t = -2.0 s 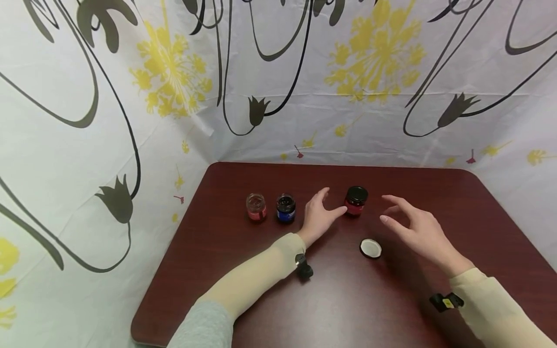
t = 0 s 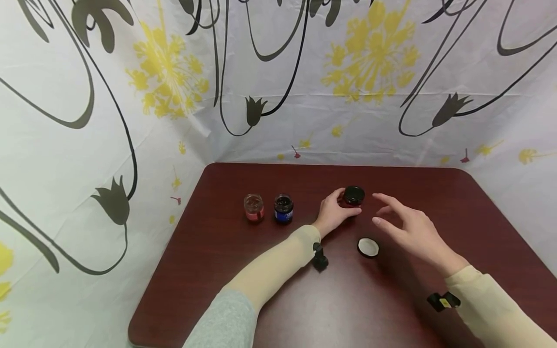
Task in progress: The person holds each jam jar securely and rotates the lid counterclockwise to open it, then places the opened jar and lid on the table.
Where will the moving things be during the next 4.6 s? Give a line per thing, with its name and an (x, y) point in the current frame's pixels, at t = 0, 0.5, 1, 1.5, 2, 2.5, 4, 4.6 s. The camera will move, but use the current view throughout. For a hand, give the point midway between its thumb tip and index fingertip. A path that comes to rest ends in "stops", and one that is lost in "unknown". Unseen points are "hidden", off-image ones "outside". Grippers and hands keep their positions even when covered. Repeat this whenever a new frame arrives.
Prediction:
glass jam jar with pink-red label: (352, 201) (352, 200) (350, 200) (346, 200) (344, 204) (342, 204) (324, 213) (323, 216)
black jar lid with white inside: (354, 193) (354, 194) (352, 195) (348, 194) (347, 198) (347, 199) (331, 209) (331, 211)
left hand: (359, 198) (360, 200) (358, 200) (354, 200) (353, 204) (351, 206) (334, 215) (333, 219)
right hand: (381, 210) (380, 210) (380, 210) (376, 207) (371, 205) (364, 202) (346, 204) (339, 208)

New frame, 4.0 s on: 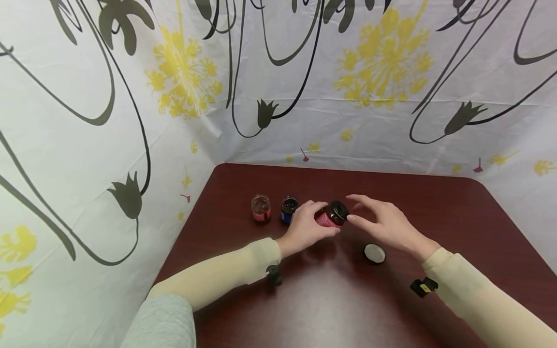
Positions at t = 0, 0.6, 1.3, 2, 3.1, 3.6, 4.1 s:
glass jam jar with pink-red label: (331, 217) (330, 220) (331, 226) (334, 230) (336, 236) stops
black jar lid with white inside: (339, 213) (339, 215) (341, 220) (342, 224) (346, 229) stops
left hand: (341, 218) (340, 223) (342, 228) (345, 233) (350, 241) stops
right hand: (354, 208) (346, 212) (344, 214) (345, 217) (348, 224) stops

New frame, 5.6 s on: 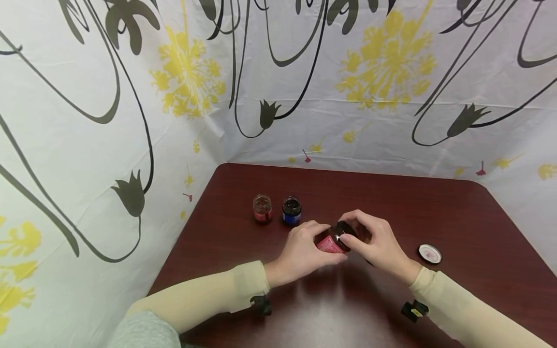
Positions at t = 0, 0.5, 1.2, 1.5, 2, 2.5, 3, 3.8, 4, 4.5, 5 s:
glass jam jar with pink-red label: (332, 241) (332, 242) (331, 243) (330, 244) (325, 242) (315, 238) (305, 234) (293, 231) (289, 230) (281, 227) (277, 228)
black jar lid with white inside: (345, 235) (345, 237) (344, 238) (345, 238) (352, 234) (354, 233) (357, 231) (365, 228) (370, 226) (375, 226) (378, 225)
left hand: (347, 245) (348, 247) (347, 248) (345, 249) (337, 247) (327, 241) (314, 236) (302, 232) (298, 231) (291, 229) (287, 230)
right hand: (346, 231) (347, 234) (347, 235) (347, 236) (351, 234) (355, 234) (360, 232) (368, 230) (372, 228) (382, 226) (385, 226)

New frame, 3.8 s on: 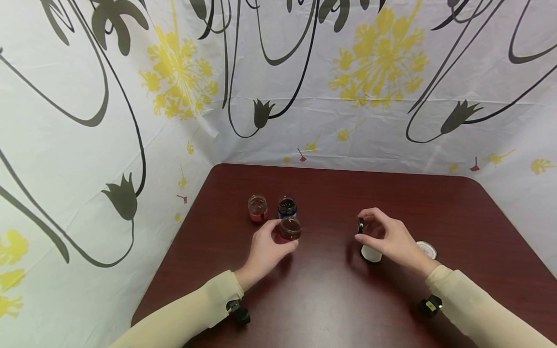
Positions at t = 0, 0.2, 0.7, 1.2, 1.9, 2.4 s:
glass jam jar with pink-red label: (288, 231) (284, 230) (276, 227) (273, 228) stops
black jar lid with white inside: (360, 226) (365, 225) (370, 224) (373, 223) stops
left hand: (297, 232) (294, 230) (286, 229) (283, 230) stops
right hand: (364, 228) (367, 227) (377, 224) stops

